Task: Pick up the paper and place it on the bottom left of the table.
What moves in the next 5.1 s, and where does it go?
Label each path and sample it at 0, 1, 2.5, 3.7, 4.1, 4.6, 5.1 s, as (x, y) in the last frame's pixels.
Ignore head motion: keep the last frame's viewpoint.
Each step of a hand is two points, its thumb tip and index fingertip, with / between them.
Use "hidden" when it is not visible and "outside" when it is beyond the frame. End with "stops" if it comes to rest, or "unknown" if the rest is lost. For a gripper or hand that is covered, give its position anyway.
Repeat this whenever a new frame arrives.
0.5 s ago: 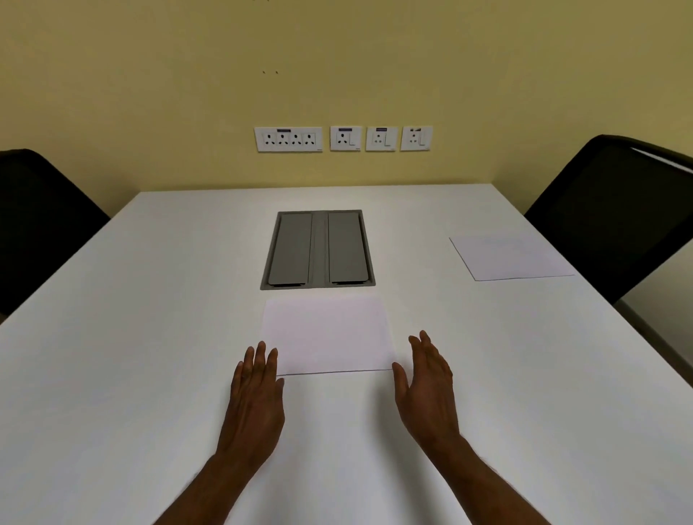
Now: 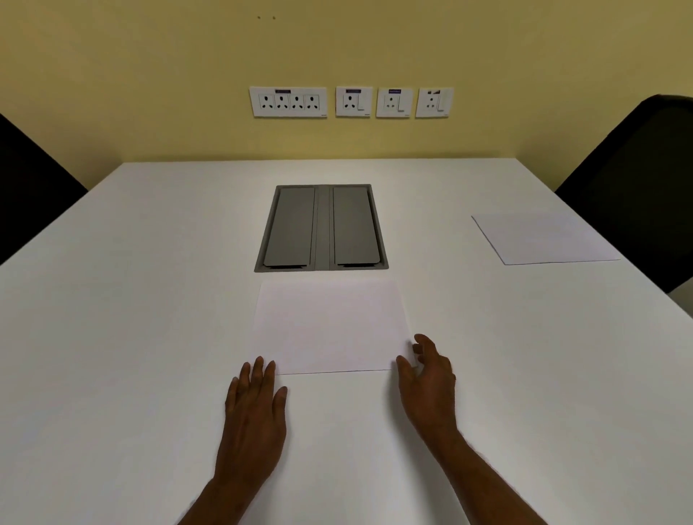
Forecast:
white sheet of paper: (330, 326) (329, 352) hidden hidden hidden hidden outside
left hand: (280, 390)/(270, 366) (231, 424)/(224, 417) unknown
right hand: (401, 362)/(415, 339) (426, 423)/(425, 400) unknown

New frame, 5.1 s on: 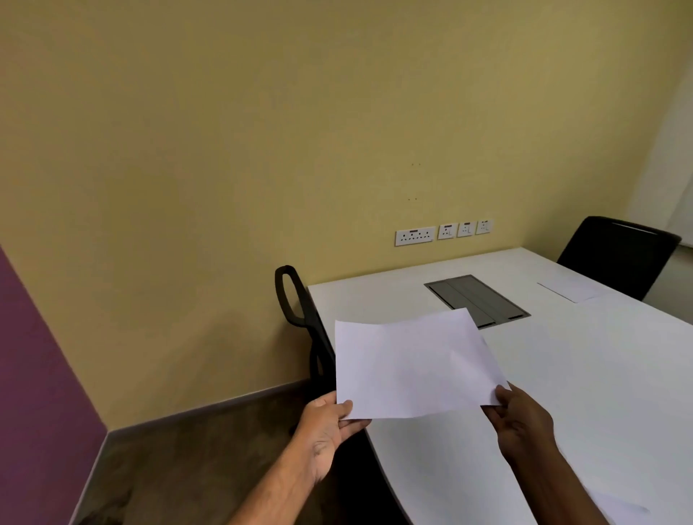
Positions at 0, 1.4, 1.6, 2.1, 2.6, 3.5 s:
white sheet of paper: (414, 367) (377, 329) (375, 331) (375, 327) (373, 327) (373, 317)
left hand: (352, 407)/(357, 395) (353, 348)/(357, 340) (351, 350)/(355, 343) (350, 346)/(349, 341) (356, 346)/(342, 338) (362, 325)/(354, 322)
right hand: (495, 395)/(497, 383) (412, 331)/(412, 327) (410, 331)/(411, 329) (410, 332)/(410, 329) (407, 331)/(411, 326) (399, 319)/(405, 315)

